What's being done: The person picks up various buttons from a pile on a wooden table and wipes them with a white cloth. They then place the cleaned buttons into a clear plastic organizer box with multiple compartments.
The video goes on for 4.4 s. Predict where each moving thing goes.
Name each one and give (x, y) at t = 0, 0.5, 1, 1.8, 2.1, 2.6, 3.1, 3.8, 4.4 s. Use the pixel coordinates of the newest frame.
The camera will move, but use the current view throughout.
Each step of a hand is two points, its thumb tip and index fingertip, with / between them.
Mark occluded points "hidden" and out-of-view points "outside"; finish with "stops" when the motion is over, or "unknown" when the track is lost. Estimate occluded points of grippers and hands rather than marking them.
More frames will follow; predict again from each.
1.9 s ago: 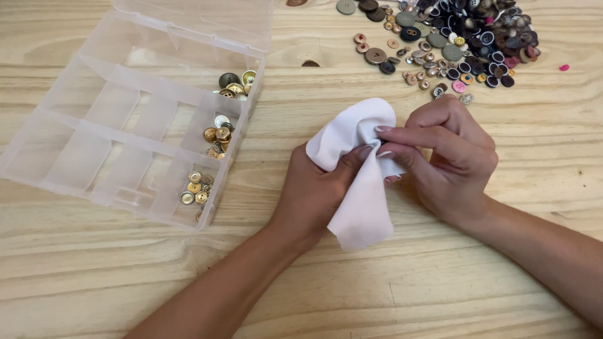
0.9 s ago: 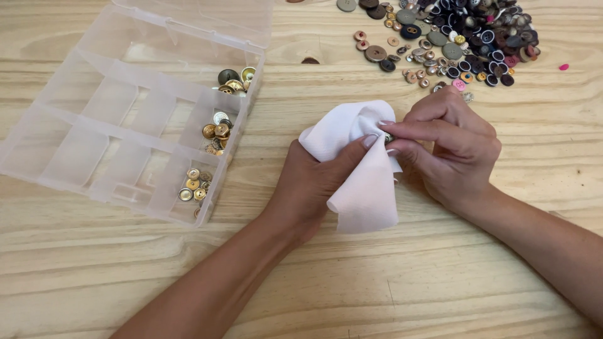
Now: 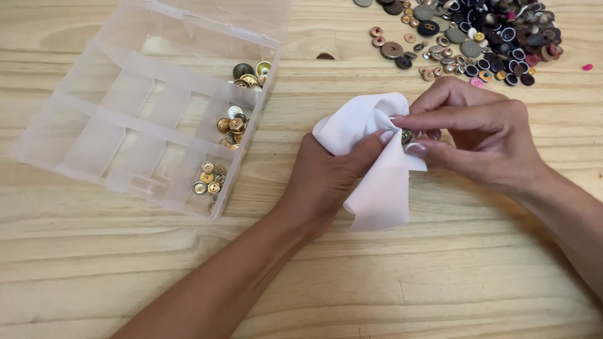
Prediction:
small metal button: (406, 137) (405, 131) (405, 133) (410, 134) (412, 134) (408, 132) (413, 132) (412, 136) (409, 125)
right hand: (410, 147)/(400, 118) (400, 140)/(407, 117) (401, 141)/(404, 119) (420, 144)/(407, 115) (407, 147)/(410, 124) (404, 142)/(411, 122) (406, 146)/(411, 124) (413, 147)/(405, 117) (409, 131)/(406, 112)

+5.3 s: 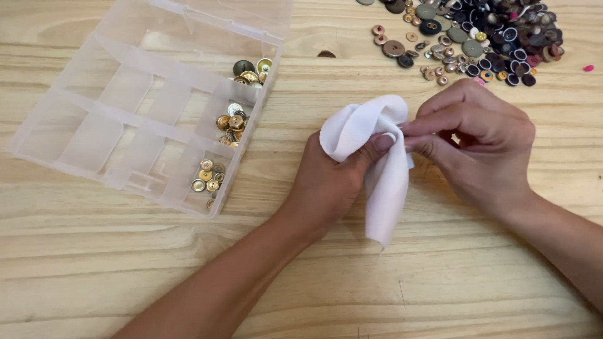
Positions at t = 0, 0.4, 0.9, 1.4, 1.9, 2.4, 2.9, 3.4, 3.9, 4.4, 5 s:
small metal button: hidden hidden (428, 109) hidden hidden hidden (393, 121) (393, 123) stops
left hand: (391, 137)/(390, 127) (377, 140)/(382, 144) (386, 139)/(381, 138) (398, 147)/(387, 137) (374, 129)/(376, 134) (374, 141)/(366, 140) (381, 134)/(369, 152) (387, 132)/(387, 122) (386, 136)/(379, 144) (387, 133)/(386, 125) (386, 133)/(385, 124)
right hand: (399, 137)/(407, 128) (389, 148)/(399, 142) (424, 110)/(445, 110) (404, 136)/(416, 125) (389, 136)/(388, 133) (401, 131)/(396, 121) (402, 128)/(395, 109) (403, 130)/(398, 113) (404, 129)/(394, 117) (403, 130)/(397, 115) (398, 135)/(398, 115)

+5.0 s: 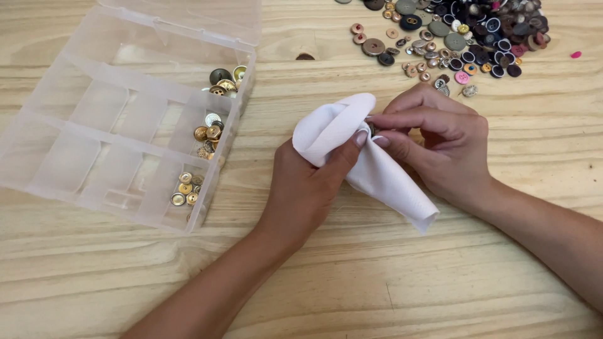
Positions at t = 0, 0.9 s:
left hand: (362, 137)/(363, 127) (358, 140)/(350, 137)

